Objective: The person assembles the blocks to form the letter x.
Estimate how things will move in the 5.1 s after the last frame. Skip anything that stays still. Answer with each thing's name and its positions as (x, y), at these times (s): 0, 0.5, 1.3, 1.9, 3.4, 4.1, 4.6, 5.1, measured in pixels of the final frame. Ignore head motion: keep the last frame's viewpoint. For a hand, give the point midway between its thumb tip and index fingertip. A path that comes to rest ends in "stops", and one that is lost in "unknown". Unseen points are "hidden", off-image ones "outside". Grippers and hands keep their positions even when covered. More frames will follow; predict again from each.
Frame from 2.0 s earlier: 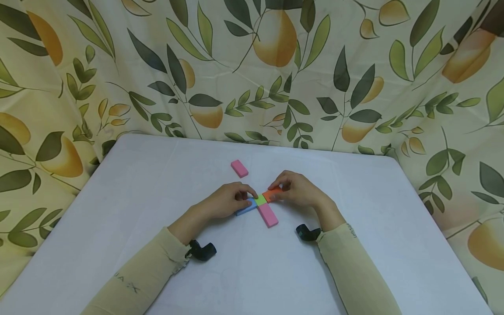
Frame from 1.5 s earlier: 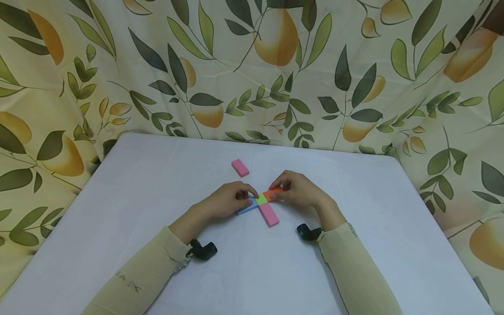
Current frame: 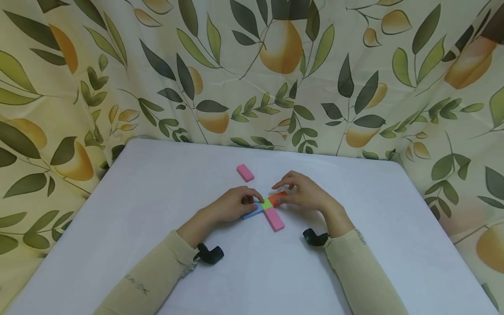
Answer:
left hand: (269, 205) (269, 204) (270, 204) (269, 204) (269, 204) (270, 203) (267, 197) (260, 189)
right hand: (284, 195) (282, 196) (281, 206) (279, 211) stops

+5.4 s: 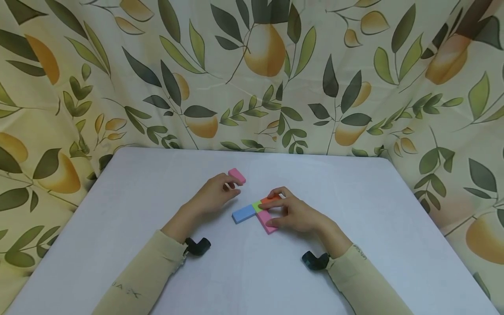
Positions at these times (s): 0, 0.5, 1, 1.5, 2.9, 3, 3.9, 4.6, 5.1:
left hand: (249, 190) (247, 186) (246, 182) (248, 179) stops

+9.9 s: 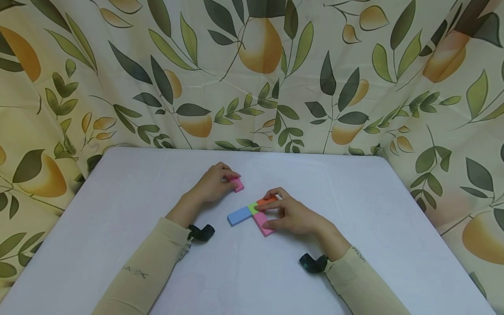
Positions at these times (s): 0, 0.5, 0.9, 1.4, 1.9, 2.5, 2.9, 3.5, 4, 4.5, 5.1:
pink block: (236, 184) (237, 184) (237, 185) (238, 186) (238, 186) (239, 187) (239, 188) (240, 189) stops

